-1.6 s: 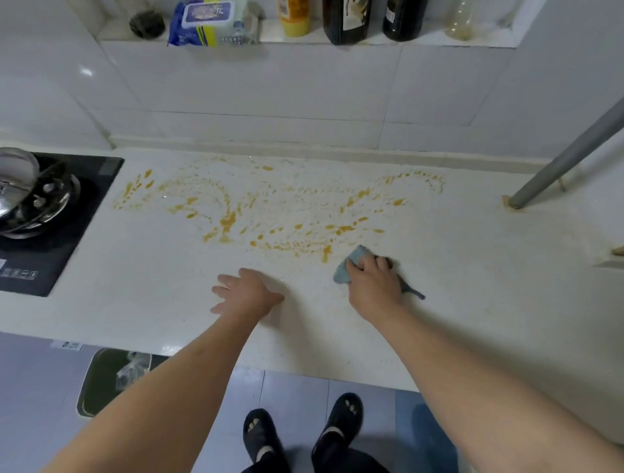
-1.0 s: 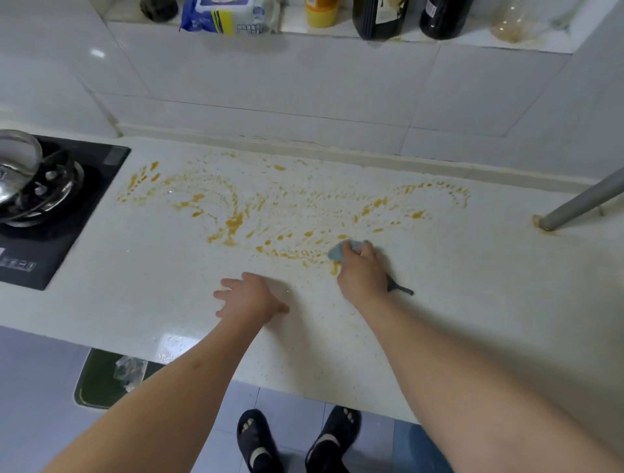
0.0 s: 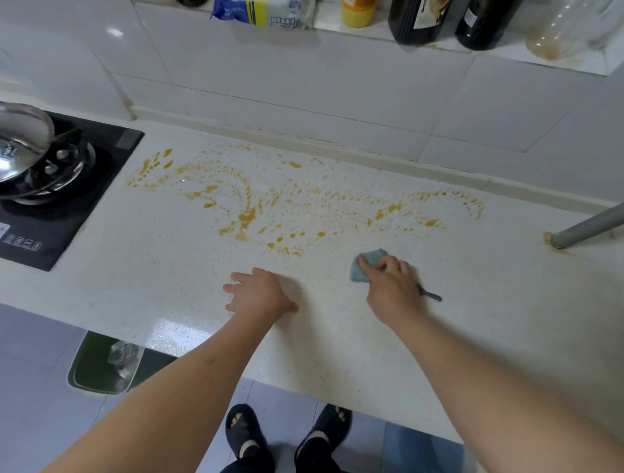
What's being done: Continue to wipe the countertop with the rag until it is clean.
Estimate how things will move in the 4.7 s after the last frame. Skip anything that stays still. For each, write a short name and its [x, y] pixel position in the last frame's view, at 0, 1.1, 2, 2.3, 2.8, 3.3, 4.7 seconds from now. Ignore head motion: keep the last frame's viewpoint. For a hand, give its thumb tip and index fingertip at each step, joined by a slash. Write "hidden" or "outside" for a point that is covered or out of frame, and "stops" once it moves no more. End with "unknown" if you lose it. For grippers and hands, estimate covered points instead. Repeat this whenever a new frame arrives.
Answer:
blue-green cleaning rag: [371, 265] [330, 258] [294, 229] [257, 263] [236, 239] [289, 220] [221, 236]
left hand: [298, 310]/[250, 276] [217, 289]/[179, 248] [219, 291]/[180, 245] [216, 289]/[177, 244] [216, 290]/[176, 246] [162, 270]/[134, 227] [167, 270]/[136, 223]
right hand: [374, 286]/[362, 259] [332, 247]/[340, 246] [286, 235]/[293, 222] [259, 280]/[246, 259] [233, 254]/[228, 229] [285, 228]/[287, 213] [228, 242]/[206, 239]

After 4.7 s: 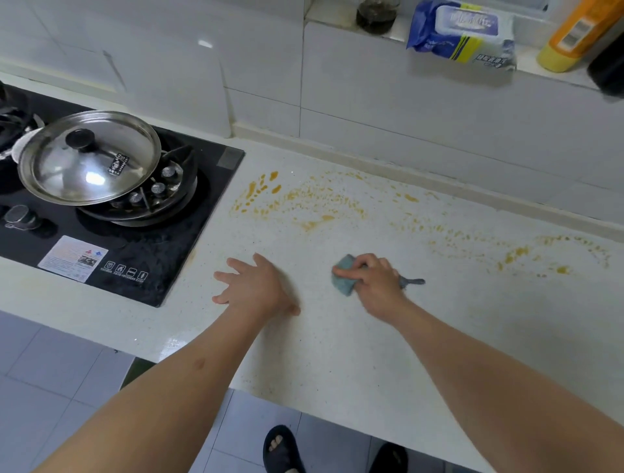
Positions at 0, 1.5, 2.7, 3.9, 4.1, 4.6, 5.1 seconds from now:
blue-green cleaning rag: [349, 274] [422, 296] [615, 256] [599, 267] [538, 261] [581, 291] [579, 277]
left hand: [299, 312]/[254, 254] [347, 301]/[342, 287] [508, 310]/[425, 266] [518, 311]/[442, 261] stops
right hand: [353, 280]/[334, 276] [427, 311]/[410, 286] [617, 267]/[613, 246] [593, 272]/[584, 254] [539, 275]/[526, 249] [601, 280]/[584, 267] [555, 268]/[563, 252]

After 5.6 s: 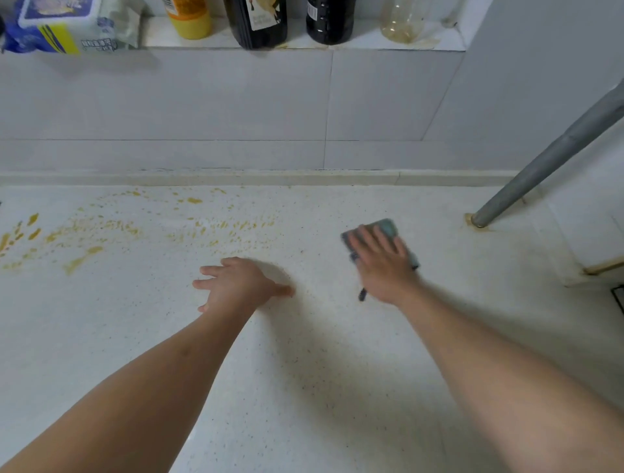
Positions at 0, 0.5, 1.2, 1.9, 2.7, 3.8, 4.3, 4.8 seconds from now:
blue-green cleaning rag: [376, 242] [328, 257] [464, 294] [229, 283] [327, 211] [323, 199] [224, 239] [316, 229]
left hand: [298, 290]/[217, 263] [298, 289]/[218, 260] [289, 285]/[226, 277] [163, 315]/[115, 296] [182, 290]/[110, 266] stops
right hand: [361, 254]/[355, 228] [310, 271]/[309, 243] [437, 287]/[449, 266] [199, 295]/[213, 266] [304, 210]/[319, 193] [321, 203]/[323, 192] [195, 251]/[206, 229] [291, 226]/[303, 208]

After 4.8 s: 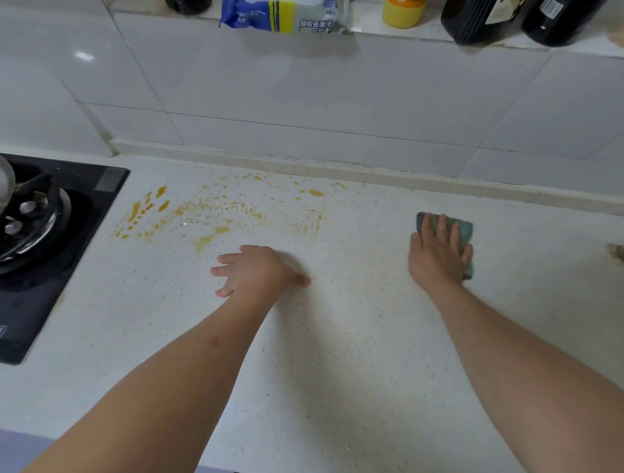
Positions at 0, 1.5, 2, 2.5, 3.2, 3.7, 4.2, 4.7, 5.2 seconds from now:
blue-green cleaning rag: [446, 239] [340, 352] [189, 344] [355, 410] [579, 345] outside outside [620, 304] [609, 283]
left hand: [310, 284]/[236, 248] [148, 386]/[125, 356] [137, 386]/[127, 358] [276, 384]/[271, 356] [477, 406]/[437, 337] [576, 424]/[565, 371] [588, 423]/[575, 351] [534, 380]/[508, 306] [447, 331]/[383, 267]
right hand: [419, 233]/[429, 215] [321, 373]/[324, 334] [158, 373]/[167, 329] [327, 433]/[331, 388] [549, 343]/[552, 314] outside outside [590, 301]/[594, 278] [578, 277]/[585, 255]

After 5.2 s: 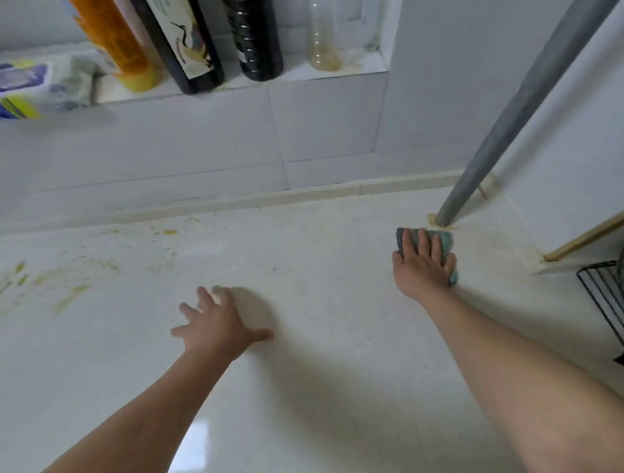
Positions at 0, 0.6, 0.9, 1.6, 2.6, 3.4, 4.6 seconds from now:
blue-green cleaning rag: [427, 250] [288, 223] [257, 231] [206, 229] [165, 252] [139, 285] [159, 283]
left hand: [277, 332]/[222, 287] [240, 316]/[197, 295] [196, 301]/[168, 295] [123, 335]/[98, 322] [123, 333]/[103, 319] [123, 333]/[98, 320] [124, 334]/[102, 313]
right hand: [401, 251]/[409, 229] [264, 229]/[273, 207] [242, 242]/[238, 222] [183, 236]/[203, 213] [148, 264]/[151, 240] [117, 310]/[118, 281] [160, 256]/[157, 259]

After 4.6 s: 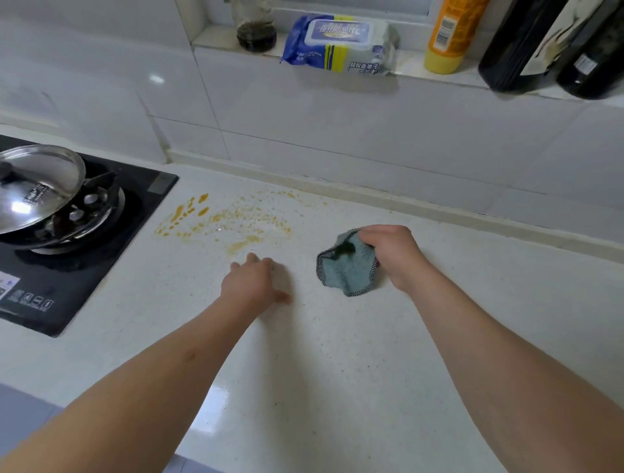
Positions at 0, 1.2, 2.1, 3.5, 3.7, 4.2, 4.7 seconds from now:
blue-green cleaning rag: [348, 264] [347, 279] [345, 276] [358, 276] [386, 260] [280, 276] [359, 238]
left hand: [291, 299]/[269, 268] [326, 284]/[323, 292] [323, 287]/[312, 298] [285, 284]/[290, 287] [256, 281]/[256, 283] [239, 309]/[191, 280] [237, 307]/[192, 281]
right hand: [359, 239]/[355, 240] [406, 299]/[402, 289] [349, 290]/[339, 283] [337, 275]/[351, 262] [363, 261]/[381, 240] [259, 299]/[266, 268] [336, 237]/[353, 220]

